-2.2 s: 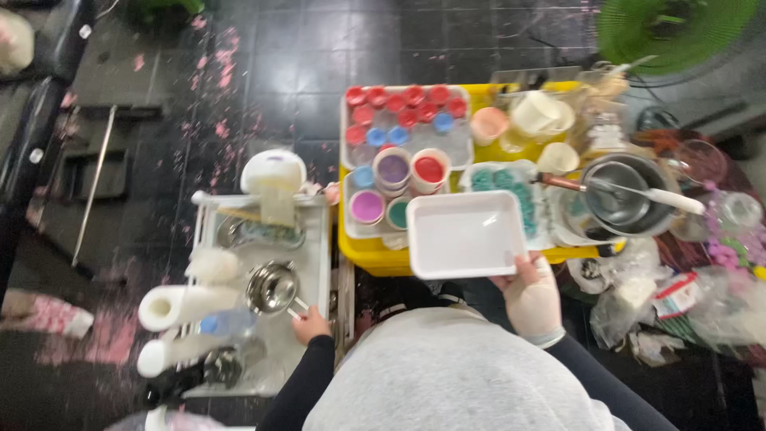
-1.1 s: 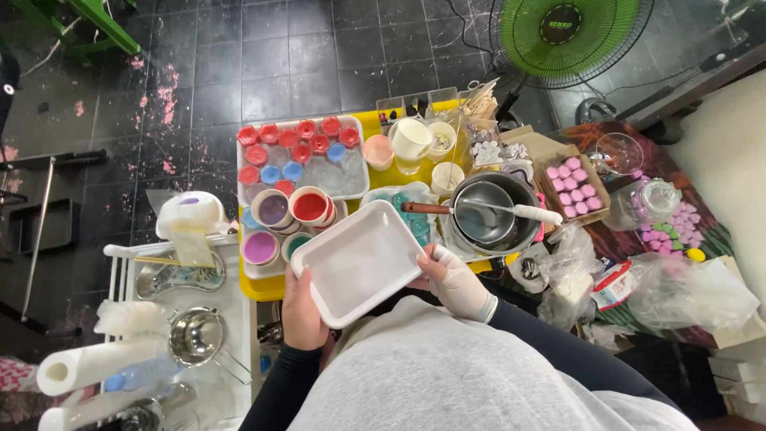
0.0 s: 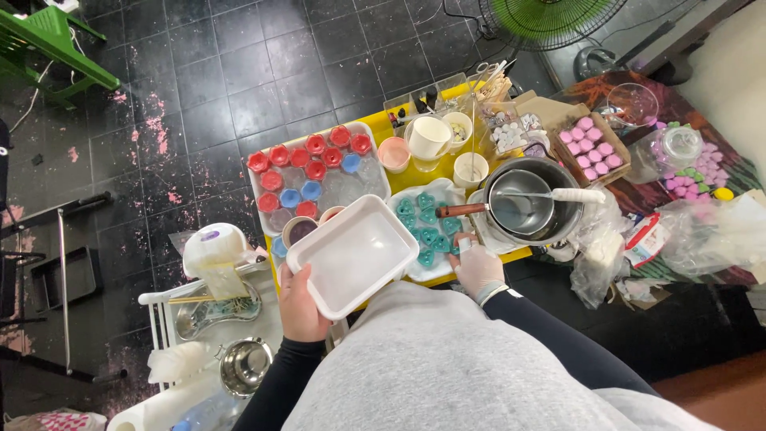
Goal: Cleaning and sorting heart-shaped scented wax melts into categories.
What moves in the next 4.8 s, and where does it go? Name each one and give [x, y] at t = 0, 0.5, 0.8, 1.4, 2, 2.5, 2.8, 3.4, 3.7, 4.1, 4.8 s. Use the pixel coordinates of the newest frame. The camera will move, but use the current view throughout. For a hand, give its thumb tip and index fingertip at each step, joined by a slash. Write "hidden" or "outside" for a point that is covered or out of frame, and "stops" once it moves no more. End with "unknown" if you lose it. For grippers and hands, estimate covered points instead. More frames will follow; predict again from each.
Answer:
white rectangular plastic tray: [353, 255] [357, 259] [359, 258] [409, 276] [381, 283] [345, 286] [341, 289] [393, 275] [390, 273] [354, 272] [352, 282]
teal wax heart: hidden hidden [465, 263] [442, 259] [405, 244] [364, 243] [360, 246] [422, 240] [420, 235] [371, 229] [367, 240]
teal wax heart: hidden hidden hidden hidden hidden hidden [439, 246] [425, 268] [426, 260] [385, 249] [381, 258]
left hand: [306, 268]/[305, 251] [311, 271]/[312, 253] [316, 270]/[317, 252] [352, 268]/[367, 258] [328, 283]/[343, 270] [288, 294]/[302, 279] [284, 296]/[297, 277] [344, 268]/[357, 258] [343, 269]/[355, 257] [300, 280]/[313, 264] [299, 292]/[312, 274]
right hand: [448, 256]/[457, 241] [455, 258]/[470, 245] [448, 269]/[462, 259] [443, 278]/[451, 258] [439, 263]/[450, 241] [432, 253]/[440, 241] [433, 252]/[444, 239] [417, 283]/[432, 258] [414, 270]/[434, 250] [432, 262]/[443, 250] [423, 265]/[441, 247]

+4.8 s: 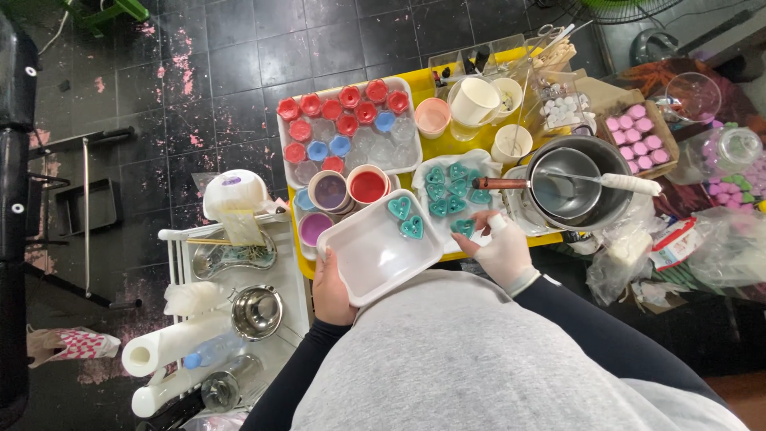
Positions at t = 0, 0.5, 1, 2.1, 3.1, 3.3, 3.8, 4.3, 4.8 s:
white rectangular plastic tray: [379, 248] [389, 241] [390, 240] [369, 251] [400, 249] [385, 252] [381, 254] [387, 253] [406, 249]
teal wax heart: [400, 207] [417, 200] [414, 198] [387, 208] [429, 215] [410, 214] [405, 216] [412, 216] [433, 213]
teal wax heart: [412, 227] [428, 219] [427, 217] [401, 226] [436, 234] [419, 233] [414, 236] [422, 233] [426, 234]
teal wax heart: [463, 227] [440, 242] [440, 239] [412, 245] [443, 256] [426, 253] [422, 256] [429, 254] [433, 254]
teal wax heart: [455, 205] [455, 205] [455, 205] [455, 204] [409, 221] [390, 222] [386, 225] [394, 224] [415, 221]
teal wax heart: [479, 196] [479, 196] [479, 196] [479, 196] [479, 196] [479, 196] [461, 214] [442, 233] [420, 255]
left hand: [327, 250]/[340, 234] [341, 243]/[353, 228] [340, 244]/[352, 228] [317, 260]/[326, 241] [352, 242]/[363, 228] [335, 248]/[346, 233] [331, 252]/[341, 236] [338, 250]/[348, 236] [360, 243]/[369, 231]
right hand: [455, 239]/[475, 223] [435, 260]/[458, 246] [441, 259]/[455, 230] [449, 219]/[462, 208] [446, 235]/[456, 219] [471, 223]/[475, 211] [469, 204]/[474, 186] [463, 230]/[464, 218] [434, 275]/[430, 261]

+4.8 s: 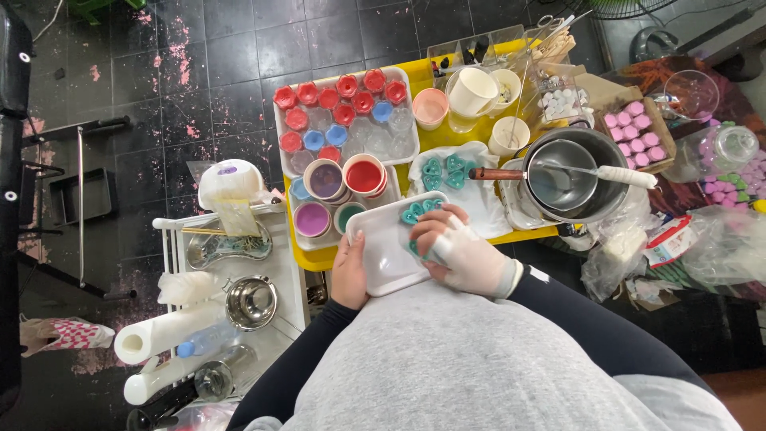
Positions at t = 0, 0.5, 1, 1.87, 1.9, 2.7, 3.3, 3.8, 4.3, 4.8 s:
white rectangular plastic tray: [403, 242] [391, 244] [353, 247] [393, 226] [394, 226] [355, 242] [347, 254] [355, 241] [349, 251] [374, 234]
teal wax heart: [431, 206] [417, 207] [377, 208] [417, 184] [417, 184] [369, 198] [359, 210] [373, 198] [364, 208] [391, 191]
teal wax heart: [423, 227] [427, 228] [391, 226] [432, 202] [432, 202] [387, 214] [377, 226] [388, 215] [380, 224] [407, 209]
teal wax heart: [430, 247] [434, 248] [399, 248] [441, 219] [441, 218] [400, 232] [390, 245] [400, 234] [393, 243] [420, 228]
teal wax heart: [412, 213] [397, 214] [357, 217] [399, 197] [399, 197] [353, 213] [343, 224] [355, 212] [347, 221] [374, 204]
teal wax heart: [416, 247] [408, 237] [371, 241] [413, 217] [413, 217] [373, 232] [362, 244] [374, 232] [366, 241] [391, 224]
teal wax heart: [433, 199] [433, 199] [433, 199] [425, 244] [426, 243] [381, 251] [372, 263] [382, 251] [375, 260] [400, 245]
teal wax heart: [432, 182] [432, 182] [432, 182] [432, 182] [432, 182] [432, 182] [432, 182] [430, 184] [424, 192] [440, 212]
left hand: [357, 235]/[366, 223] [342, 239]/[353, 227] [300, 251]/[309, 232] [345, 232]/[356, 215] [345, 231]/[357, 215] [305, 256]/[310, 235] [293, 269]/[301, 249] [306, 251]/[312, 232] [297, 264]/[306, 244] [324, 244]/[331, 226]
right hand: [429, 267]/[426, 252] [445, 231]/[455, 219] [425, 216]/[433, 202] [420, 259]/[440, 245] [420, 257]/[441, 244] [444, 224]/[456, 211] [423, 201]/[430, 186] [423, 200]/[435, 183] [424, 205]/[426, 189] [438, 227]/[459, 209]

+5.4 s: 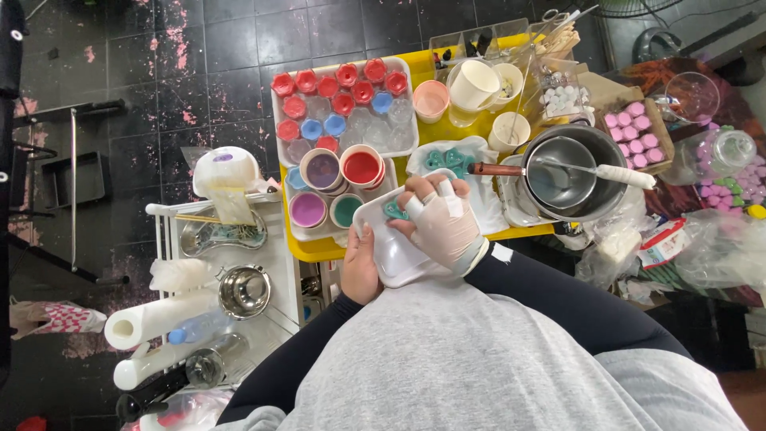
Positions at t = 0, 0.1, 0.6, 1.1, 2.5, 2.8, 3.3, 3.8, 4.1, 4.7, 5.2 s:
white rectangular plastic tray: [409, 230] [406, 229] [348, 234] [360, 239] [393, 229] [392, 232] [380, 235] [380, 242] [378, 237] [397, 220] [400, 232]
teal wax heart: [378, 188] [375, 189] [364, 192] [380, 198] [422, 188] [423, 186] [403, 195] [406, 202] [401, 197] [417, 180] [430, 194]
teal wax heart: [394, 205] [391, 205] [380, 208] [395, 214] hidden hidden [417, 215] [420, 222] [415, 216] [431, 198] hidden
teal wax heart: [406, 224] [404, 224] [392, 226] [405, 235] hidden hidden [427, 235] [428, 244] [424, 237] [442, 220] hidden
teal wax heart: [361, 201] [358, 202] [346, 205] [361, 210] [402, 198] [401, 200] [381, 206] [384, 212] [380, 207] [396, 191] [408, 202]
teal wax heart: [379, 221] [377, 221] [367, 224] [379, 231] hidden hidden [400, 229] [401, 237] [398, 231] [413, 213] hidden
teal wax heart: [387, 240] [385, 241] [374, 243] [385, 252] hidden hidden [406, 252] [406, 259] [403, 253] [419, 236] hidden
teal wax heart: [396, 210] [392, 207] [326, 220] [338, 224] [378, 209] [378, 211] [357, 219] [358, 225] [356, 220] [373, 202] [384, 209]
teal wax heart: [454, 175] [454, 175] [454, 175] [437, 185] [390, 244] [394, 233] [377, 241] [375, 249] [372, 242] [390, 225] [398, 234]
teal wax heart: [469, 163] [469, 163] [469, 163] [469, 163] [469, 163] [469, 163] [469, 163] [468, 175] [468, 184] [466, 205] [419, 233]
left hand: [363, 228]/[371, 209] [359, 229]/[367, 211] [299, 245]/[304, 225] [305, 250]/[316, 231] [345, 232]/[354, 216] [345, 233]/[354, 215] [326, 241]/[336, 224] [323, 247]/[333, 228] [323, 243]/[335, 226] [341, 222]/[353, 208] [339, 228]/[359, 215]
right hand: [394, 228]/[403, 206] [392, 232]/[404, 205] [440, 203]/[452, 188] [435, 197]/[441, 187] [403, 258]/[394, 244] [403, 255]/[405, 223] [448, 205]/[453, 177] [451, 183]/[460, 148] [447, 199]/[451, 170] [459, 221]/[470, 193] [419, 256]/[420, 217]

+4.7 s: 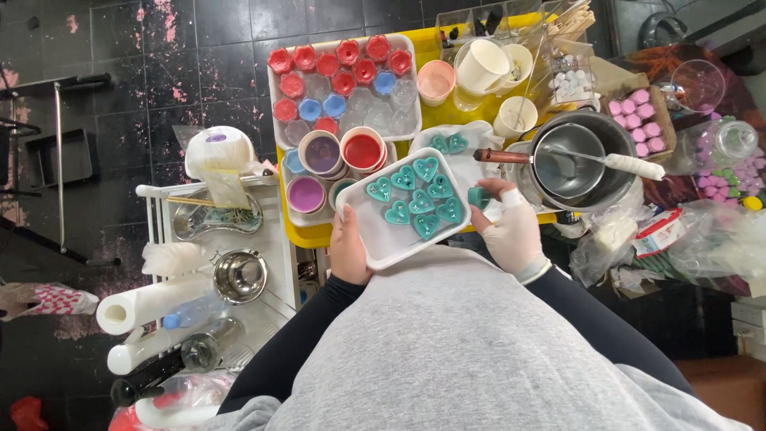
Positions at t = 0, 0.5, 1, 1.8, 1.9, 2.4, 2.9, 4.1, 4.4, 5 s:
white rectangular plastic tray: [403, 208] [406, 220] [422, 232] [363, 236] [365, 242] [368, 237] [392, 218] [341, 222] [347, 222] [363, 188]
teal wax heart: [426, 168] [439, 183] [459, 197] [390, 199] [391, 204] [393, 197] [418, 181] [361, 179] [370, 181] [382, 139]
teal wax heart: [439, 187] hidden hidden [402, 218] [403, 223] [405, 216] [428, 198] [377, 197] [385, 200] [400, 157]
teal wax heart: [450, 210] hidden hidden [409, 242] [411, 247] [415, 239] hidden [388, 220] [397, 223] [414, 181]
teal wax heart: [403, 178] [416, 190] [397, 197] [368, 208] [368, 213] [370, 207] [398, 189] [340, 191] [349, 192] [361, 154]
teal wax heart: [420, 201] hidden hidden [384, 233] [384, 238] [388, 230] [412, 212] [359, 215] [367, 216] [384, 178]
teal wax heart: [426, 225] hidden hidden [388, 255] [389, 260] [393, 253] [416, 234] [368, 238] [374, 240] [393, 203]
teal wax heart: [379, 189] [391, 197] [373, 205] [343, 218] [343, 223] [347, 217] [375, 198] [317, 205] [324, 205] [338, 171]
teal wax heart: [397, 213] [406, 223] [389, 231] [360, 244] [361, 249] [365, 242] [391, 222] [337, 229] [344, 230] [362, 195]
teal wax heart: [478, 195] [430, 222] [383, 217] [319, 232] [320, 236] [323, 232] [352, 212] [290, 224] [298, 222] [313, 193]
teal wax heart: [456, 142] [456, 142] [456, 142] [457, 164] [457, 167] [458, 179] [432, 227] [308, 247] [313, 246] [336, 215]
teal wax heart: [438, 142] [438, 142] [438, 142] [438, 142] [438, 142] [438, 142] [438, 142] [438, 142] [432, 148] [453, 184]
left hand: [347, 208]/[359, 194] [345, 214]/[365, 202] [354, 227]/[378, 203] [292, 238]/[319, 218] [292, 244]/[319, 224] [296, 240]/[323, 222] [326, 216]/[349, 204] [264, 228]/[296, 204] [270, 228]/[299, 203] [284, 200]/[312, 170]
right hand: [469, 211]/[481, 182] [427, 245]/[430, 206] [384, 243]/[373, 202] [432, 172]/[447, 138] [431, 162]/[449, 132] [457, 190]/[456, 166] [432, 249]/[432, 221] [431, 168]/[439, 149] [429, 158]/[438, 142] [445, 200]/[472, 176]

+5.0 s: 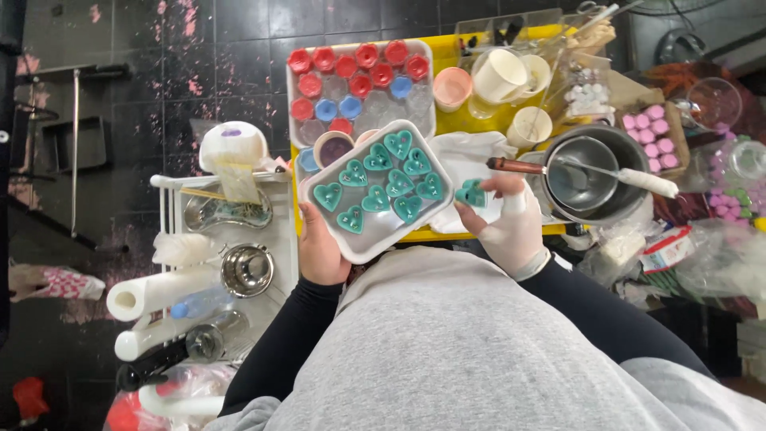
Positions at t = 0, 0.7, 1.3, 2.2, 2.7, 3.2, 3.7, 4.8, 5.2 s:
white rectangular plastic tray: [377, 192] [501, 204] [605, 224] outside outside outside outside outside outside
teal wax heart: [399, 144] [494, 157] [568, 173] [666, 257] outside outside hidden hidden hidden
teal wax heart: [416, 163] [506, 179] [579, 201] [663, 283] outside outside hidden hidden hidden
teal wax heart: [430, 187] [509, 211] [583, 233] [653, 312] outside outside hidden hidden hidden
teal wax heart: [377, 158] [469, 166] [537, 181] [636, 248] outside outside hidden hidden hidden
teal wax heart: [399, 183] [476, 200] [548, 216] [630, 282] outside outside hidden hidden hidden
teal wax heart: [407, 208] [480, 228] [547, 247] [618, 308] outside outside hidden hidden hidden
teal wax heart: [353, 174] [442, 176] [505, 188] [605, 239] [754, 253] outside hidden hidden hidden
teal wax heart: [376, 199] [458, 204] [516, 223] [599, 275] [749, 285] outside hidden hidden hidden
teal wax heart: [327, 195] [412, 192] [472, 199] [572, 234] [720, 247] outside hidden hidden hidden
teal wax heart: [351, 219] [425, 221] [480, 233] [563, 264] [712, 274] outside hidden hidden hidden
teal wax heart: [470, 193] [463, 245] [527, 262] [611, 305] [765, 307] outside hidden hidden hidden
left hand: [298, 201]/[326, 171] [383, 194]/[412, 176] [449, 195]/[485, 180] [549, 222]/[573, 227] [714, 248]/[718, 244] [703, 222]/[702, 224] [652, 221]/[647, 220] [691, 227]/[687, 227] [706, 258]/[703, 266]
right hand: [460, 208]/[489, 185] [454, 271]/[457, 235] [674, 249]/[689, 247] [693, 319]/[688, 271] outside outside [681, 176]/[699, 170] [665, 236]/[653, 227] [674, 297]/[657, 302]

